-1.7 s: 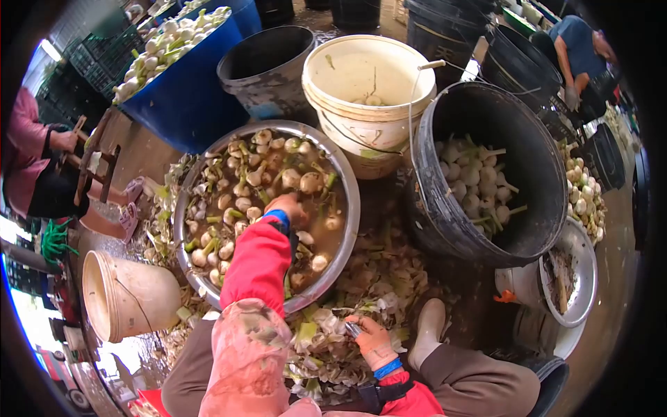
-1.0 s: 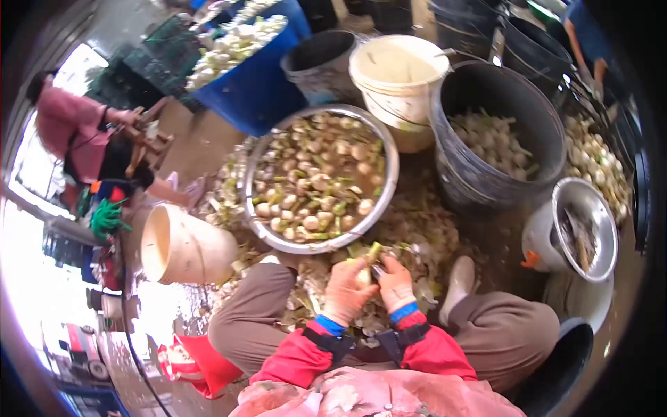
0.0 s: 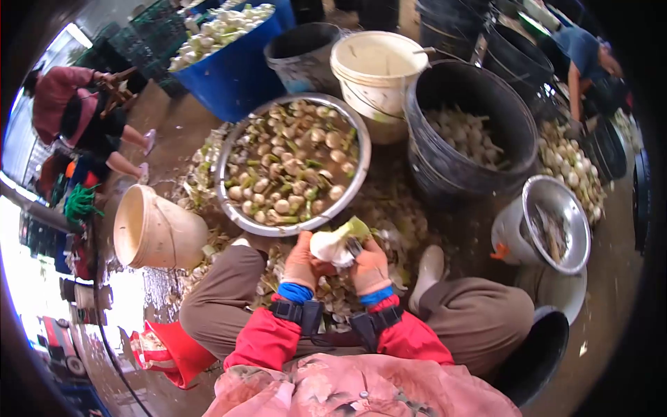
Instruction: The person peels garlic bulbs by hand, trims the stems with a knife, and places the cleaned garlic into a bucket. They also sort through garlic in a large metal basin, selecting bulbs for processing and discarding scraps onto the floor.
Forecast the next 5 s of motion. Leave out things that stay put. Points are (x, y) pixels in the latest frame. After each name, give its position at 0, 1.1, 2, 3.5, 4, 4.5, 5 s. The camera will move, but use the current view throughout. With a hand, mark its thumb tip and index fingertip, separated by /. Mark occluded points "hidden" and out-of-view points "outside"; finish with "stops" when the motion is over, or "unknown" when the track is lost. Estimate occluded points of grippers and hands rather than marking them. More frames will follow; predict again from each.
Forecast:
small metal peeling knife: (354, 247) (337, 262) (386, 242) (325, 262) (354, 263) (360, 269) (363, 261)
garlic bulb with green stem: (331, 246) (319, 256) (343, 87) hidden hidden hidden hidden
garlic bulb with green stem: hidden hidden hidden hidden (350, 255) (348, 274) (337, 261)
left hand: (305, 231)/(322, 233) (330, 255)/(318, 242) (314, 78)/(334, 86) (326, 181)/(322, 175) (345, 249)/(341, 224) (356, 287)/(345, 261) (322, 256)/(327, 245)
right hand: (351, 247)/(348, 230) (337, 262)/(335, 242) (386, 248)/(389, 234) (324, 261)/(330, 252) (348, 265)/(352, 242) (362, 265)/(363, 247) (362, 260)/(360, 243)

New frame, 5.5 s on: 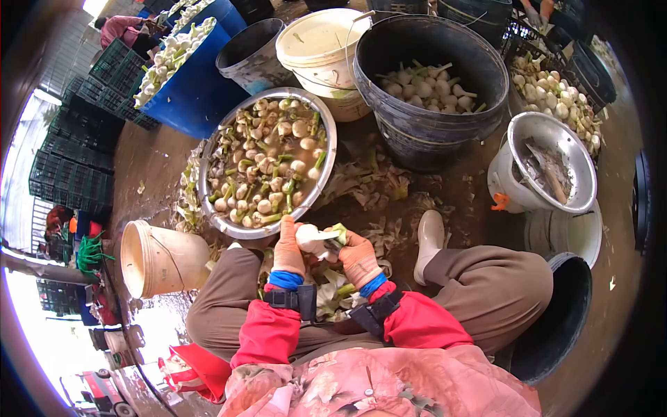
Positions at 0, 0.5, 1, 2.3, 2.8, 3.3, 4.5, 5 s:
small metal peeling knife: (332, 245) (338, 241) (332, 242) (345, 246) (352, 229) (338, 234) (343, 230) (351, 235)
garlic bulb with green stem: (311, 238) (312, 248) (320, 260) hidden hidden hidden hidden hidden
garlic bulb with long green stem: hidden hidden hidden hidden (302, 159) (331, 240) (315, 229) (313, 260)
left hand: (285, 219)/(307, 225) (310, 244)/(309, 234) (319, 253)/(319, 239) (304, 134)/(302, 132) (307, 157)/(309, 156) (344, 249)/(328, 224) (305, 229)/(294, 217) (313, 269)/(314, 235)
right hand: (332, 251)/(327, 230) (333, 239)/(331, 230) (332, 242)/(327, 224) (349, 246)/(344, 235) (353, 226)/(352, 216) (333, 229)/(334, 214) (338, 228)/(336, 216) (356, 235)/(363, 223)

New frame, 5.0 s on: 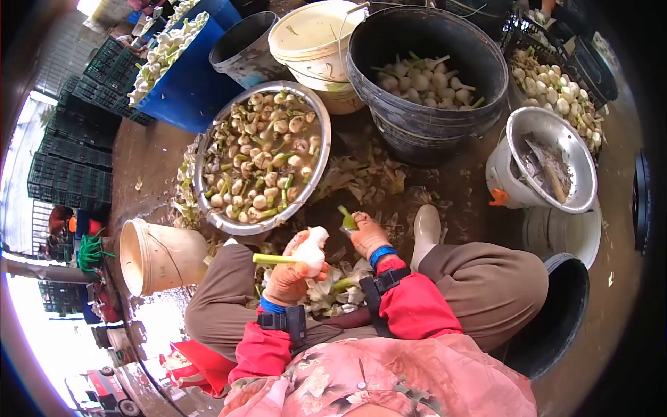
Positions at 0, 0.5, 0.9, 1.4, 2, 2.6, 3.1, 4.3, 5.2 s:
small metal peeling knife: (346, 230) (346, 215) (351, 245) (340, 248) (346, 208) (339, 225) (340, 225) (330, 235) (340, 254)
garlic bulb with long green stem: (305, 259) (299, 237) (213, 237) hidden hidden hidden hidden hidden hidden
garlic bulb with green stem: hidden hidden hidden hidden (333, 207) (320, 242) (313, 228) (311, 243) (244, 233)
left hand: (304, 269)/(307, 233) (288, 232)/(288, 227) (204, 239)/(209, 227) (280, 171)/(270, 157) (319, 211)/(319, 204) (324, 236)/(325, 219) (296, 221)/(305, 216) (313, 249)/(311, 217) (226, 236)/(241, 226)
right hand: (351, 230)/(358, 219) (340, 212)/(341, 197) (351, 238)/(346, 230) (341, 248)/(335, 238) (342, 200)/(340, 196) (335, 222)/(334, 210) (338, 225)/(332, 211) (330, 233)/(328, 214) (343, 251)/(332, 237)

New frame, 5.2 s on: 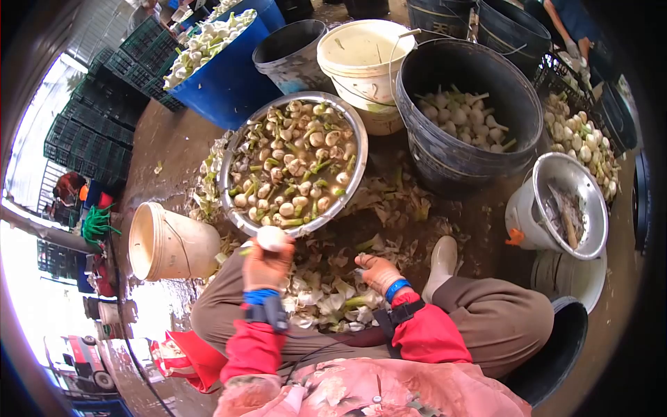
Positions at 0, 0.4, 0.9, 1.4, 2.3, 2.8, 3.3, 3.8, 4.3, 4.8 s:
small metal peeling knife: (360, 273) (359, 267) (364, 259) (358, 249) (354, 251) (359, 248) (357, 248) (367, 245) (342, 261) (349, 259)
garlic bulb with green stem: (270, 239) (150, 221) hidden hidden hidden hidden hidden hidden hidden hidden
garlic bulb with green stem: hidden hidden hidden (346, 250) (340, 254) (344, 253) (337, 250) (344, 263) (325, 258) (320, 263)
left hand: (252, 239)/(268, 231) (207, 173)/(212, 176) (298, 173)/(293, 168) (344, 251)/(347, 239) (352, 265)/(342, 242) (336, 249)/(342, 235) (329, 235)/(350, 248) (340, 267)/(351, 252) (330, 261)/(324, 241) (312, 252)/(320, 247)
right hand: (363, 270)/(354, 256) (363, 268)/(355, 259) (370, 261)/(363, 250) (354, 248)/(357, 234) (350, 248)/(351, 237) (355, 243)/(352, 232) (355, 247)/(351, 234) (364, 242)/(362, 233) (340, 261)/(336, 241) (347, 258)/(344, 245)

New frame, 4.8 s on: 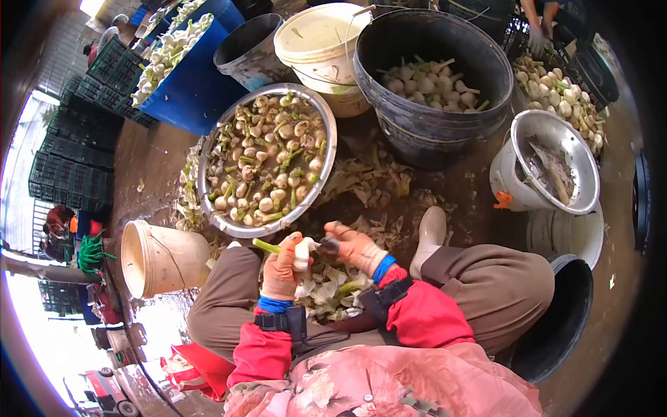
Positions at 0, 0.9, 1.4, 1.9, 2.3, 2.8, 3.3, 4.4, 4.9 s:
small metal peeling knife: (329, 244) (345, 228) (338, 240) (352, 240) (352, 237) (333, 224) (336, 240) (344, 227) (330, 246)
garlic bulb with green stem: (300, 252) (323, 242) (265, 241) (131, 253) hidden hidden hidden hidden hidden
garlic bulb with thin green stem: hidden hidden hidden hidden hidden (293, 214) (327, 246) (327, 250) (313, 252)
left hand: (289, 242)/(299, 236) (307, 248)/(307, 241) (242, 249)/(260, 236) (181, 194)/(190, 191) (286, 182)/(284, 181) (278, 214)/(291, 201) (332, 252)/(319, 234) (327, 256)/(335, 234) (330, 258)/(313, 225)
right hand: (327, 244)/(323, 231) (343, 223)/(341, 213) (342, 242)/(333, 224) (353, 238)/(349, 229) (350, 237)/(347, 230) (329, 219)/(327, 212) (333, 238)/(333, 223) (339, 227)/(337, 214) (329, 247)/(319, 229)

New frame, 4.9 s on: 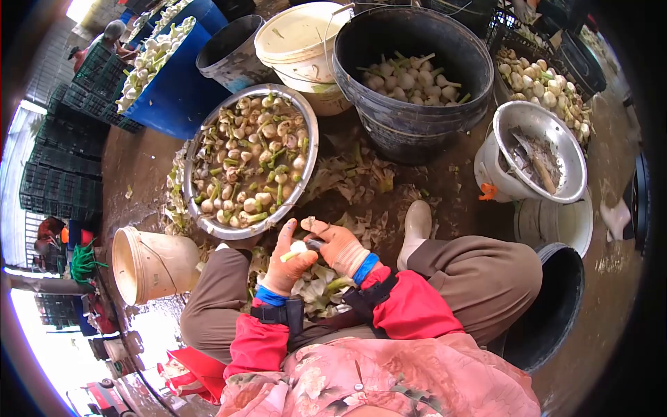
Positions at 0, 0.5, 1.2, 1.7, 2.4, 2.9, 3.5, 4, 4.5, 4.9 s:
small metal peeling knife: (315, 244) (318, 232) (329, 236) (334, 238) (334, 220) (321, 232) (328, 223) (331, 221) (324, 233) hidden
garlic bulb with thin green stem: (298, 250) (284, 239) (280, 242) (267, 59) hidden hidden hidden hidden hidden hidden
garlic bulb with green stem: hidden hidden hidden hidden (291, 182) (316, 233) (313, 222) (309, 221) (306, 226) (298, 247)
left hand: (314, 256)/(296, 223) (265, 228)/(275, 229) (261, 234)/(276, 222) (240, 85)/(262, 83) (280, 171)/(287, 174) (330, 243)/(317, 225) (301, 214)/(312, 214) (293, 210)/(322, 215) (297, 211)/(307, 216) (274, 234)/(295, 230)
right hand: (314, 244)/(303, 227) (316, 226)/(314, 209) (328, 240)/(323, 230) (336, 239)/(330, 226) (333, 219)/(332, 208) (315, 230)/(315, 215) (325, 218)/(318, 205) (328, 219)/(325, 210) (324, 221)/(320, 211) (371, 209)/(370, 210)

